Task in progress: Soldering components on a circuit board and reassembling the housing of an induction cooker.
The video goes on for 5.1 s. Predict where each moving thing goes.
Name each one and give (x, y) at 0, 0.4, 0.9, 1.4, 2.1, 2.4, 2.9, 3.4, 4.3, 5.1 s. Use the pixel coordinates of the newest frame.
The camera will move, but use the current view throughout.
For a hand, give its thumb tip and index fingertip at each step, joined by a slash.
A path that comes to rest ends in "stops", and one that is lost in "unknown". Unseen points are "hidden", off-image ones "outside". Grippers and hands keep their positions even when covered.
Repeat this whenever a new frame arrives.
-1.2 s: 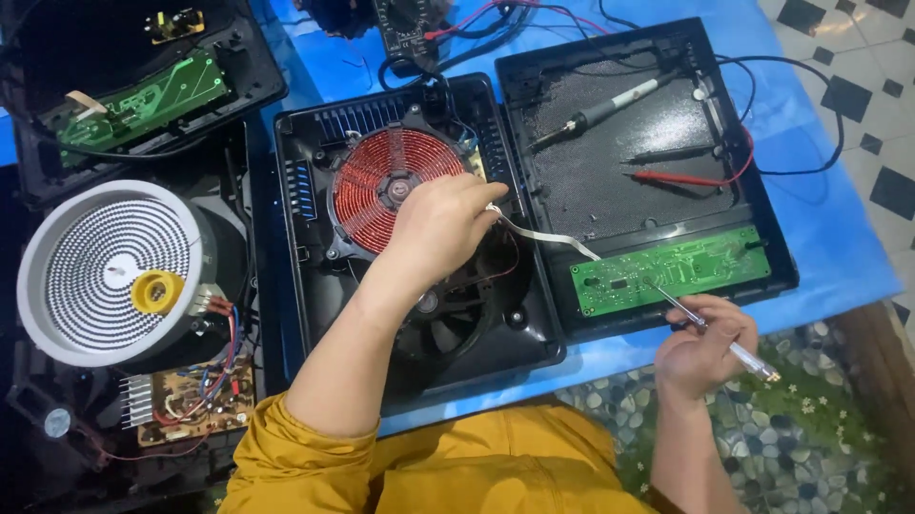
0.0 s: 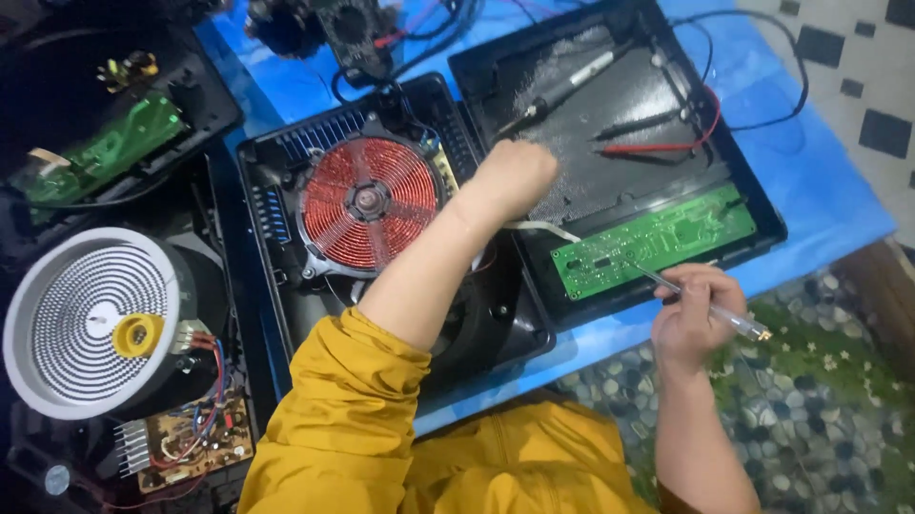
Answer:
clear-handled tester screwdriver: (705, 304) (712, 303) (711, 302) (713, 298) (752, 286) (691, 264) (653, 252) (638, 238) (629, 221) (637, 222)
left hand: (538, 174)/(532, 178) (568, 245)/(582, 240) (571, 242)/(572, 253) (571, 244)/(570, 255) (559, 239)/(578, 237) (572, 234)/(573, 241) (576, 239)/(572, 239) (579, 227)/(573, 228) (578, 221)/(576, 230) (578, 218)/(579, 229)
right hand: (695, 277)/(695, 282) (708, 277)/(707, 285) (713, 272)/(701, 286) (715, 269)/(702, 282) (720, 246)/(722, 258) (644, 260)/(672, 238) (611, 244)/(631, 239) (595, 233)/(612, 227) (588, 225)/(602, 222) (596, 233)/(608, 221)

